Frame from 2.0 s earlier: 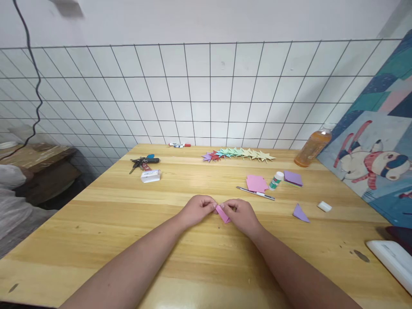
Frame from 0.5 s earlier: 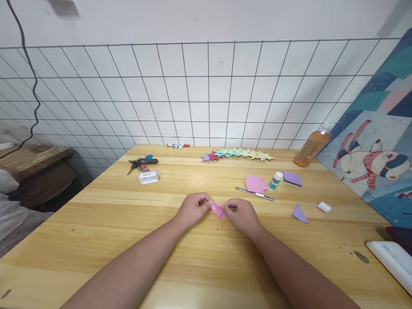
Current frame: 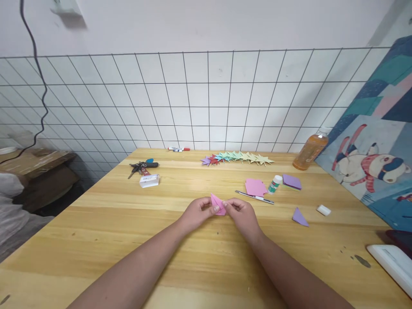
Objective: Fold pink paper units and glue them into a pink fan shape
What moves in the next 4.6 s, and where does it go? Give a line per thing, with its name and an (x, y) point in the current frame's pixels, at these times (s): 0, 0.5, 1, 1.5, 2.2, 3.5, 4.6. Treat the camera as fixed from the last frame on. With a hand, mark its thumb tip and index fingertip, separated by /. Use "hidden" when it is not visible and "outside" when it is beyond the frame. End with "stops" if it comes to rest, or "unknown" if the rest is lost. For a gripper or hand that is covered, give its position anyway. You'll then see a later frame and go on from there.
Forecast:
pink folded paper unit: (218, 206) (220, 223) (220, 223) (218, 218) (218, 223) (220, 211) (217, 221)
left hand: (220, 208)/(223, 206) (225, 221)/(215, 229) (225, 222)/(214, 230) (222, 218)/(217, 227) (218, 207)/(216, 211) (219, 209)/(218, 217) (217, 205)/(217, 207)
right hand: (224, 203)/(221, 207) (221, 207)/(219, 210) (222, 206)/(219, 207) (225, 203)/(223, 205) (220, 214)/(223, 218) (222, 208)/(226, 214) (219, 216)/(222, 221)

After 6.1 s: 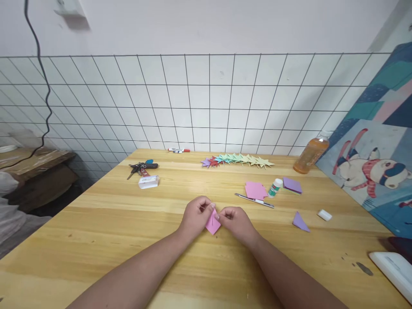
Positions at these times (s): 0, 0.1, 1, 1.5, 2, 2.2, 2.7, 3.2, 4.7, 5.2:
pink folded paper unit: (213, 223) (214, 222) (216, 210) (218, 214) (215, 209) (217, 205) (219, 204) (220, 204) (221, 214) (223, 220)
left hand: (214, 205)/(213, 211) (212, 203)/(212, 209) (218, 210)/(217, 216) (220, 214)/(215, 222) (214, 205)/(216, 218) (217, 210)/(217, 220) (220, 212)/(219, 220) (219, 211)/(218, 219) (218, 219)/(212, 225) (218, 222)/(214, 227)
right hand: (216, 216)/(219, 223) (216, 215)/(221, 222) (220, 210)/(221, 213) (225, 207)/(223, 200) (220, 218)/(217, 218) (221, 214)/(220, 215) (222, 208)/(224, 206) (223, 208)/(221, 212) (219, 215)/(219, 210) (224, 207)/(227, 212)

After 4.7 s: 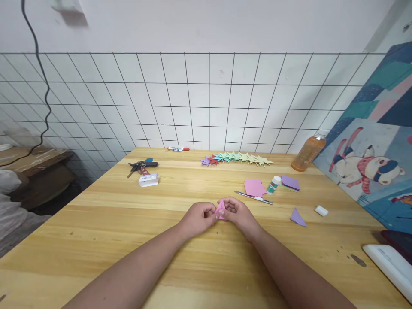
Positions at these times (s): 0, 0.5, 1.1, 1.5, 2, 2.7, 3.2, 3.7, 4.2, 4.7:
pink folded paper unit: (221, 210) (223, 216) (215, 210) (219, 204) (216, 201) (217, 204) stops
left hand: (218, 215)/(212, 221) (219, 219)/(215, 223) (216, 204)/(215, 213) (218, 205)/(221, 208) (215, 205)/(212, 211) (217, 209)/(215, 211) (218, 207)/(220, 210) (220, 213)/(219, 199) (217, 205)/(218, 196) (217, 206)/(217, 202)
right hand: (219, 212)/(219, 206) (224, 204)/(226, 208) (217, 214)/(222, 218) (220, 210)/(225, 215) (224, 214)/(221, 194) (227, 207)/(219, 200) (226, 213)/(218, 213) (224, 212)/(221, 194) (229, 207)/(226, 188) (225, 216)/(217, 208)

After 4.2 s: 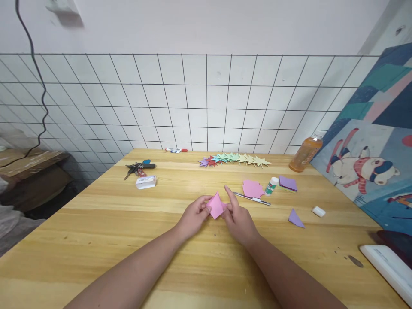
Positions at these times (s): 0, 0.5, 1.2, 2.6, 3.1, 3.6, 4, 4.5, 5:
left hand: (214, 207)/(216, 198) (215, 208)/(215, 204) (216, 211)/(216, 206) (215, 209)/(216, 206) (216, 211)/(217, 204) (215, 206)/(215, 212) (216, 212)/(215, 216) (217, 215)/(217, 220) (216, 210)/(216, 214)
right hand: (226, 208)/(224, 189) (223, 218)/(215, 210) (220, 215)/(213, 213) (224, 205)/(221, 197) (219, 209)/(219, 213) (220, 207)/(222, 212) (219, 208)/(218, 209) (221, 204)/(220, 206) (226, 205)/(225, 195)

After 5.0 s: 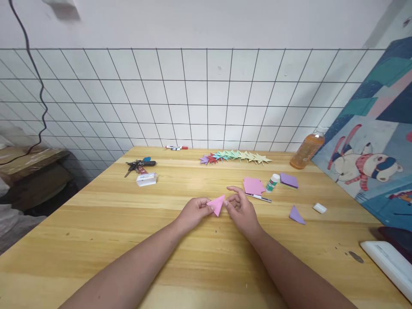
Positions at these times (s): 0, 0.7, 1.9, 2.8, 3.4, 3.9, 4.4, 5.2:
right hand: (226, 202)/(226, 192) (220, 212)/(212, 209) (219, 202)/(221, 205) (221, 201)/(226, 194) (221, 202)/(225, 193) (220, 206)/(222, 191) (227, 201)/(225, 191) (219, 210)/(219, 195)

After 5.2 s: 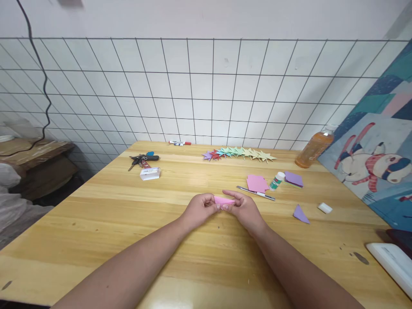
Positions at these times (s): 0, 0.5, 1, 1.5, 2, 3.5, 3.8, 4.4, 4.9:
pink folded paper unit: (223, 202) (222, 206) (224, 209) (223, 210) (224, 209) (222, 210) (221, 206) (222, 213) (221, 208)
left hand: (223, 207)/(220, 208) (223, 207)/(223, 209) (222, 206)/(221, 210) (221, 204)/(220, 208) (218, 203)/(218, 208) (219, 204)/(220, 208) (223, 203)/(224, 209) (224, 208)/(223, 218) (220, 203)/(222, 207)
right hand: (223, 206)/(223, 191) (222, 205)/(224, 208) (222, 203)/(223, 201) (224, 204)/(222, 204) (228, 202)/(221, 196) (224, 205)/(224, 212) (225, 201)/(222, 207) (224, 202)/(223, 206) (225, 200)/(225, 206)

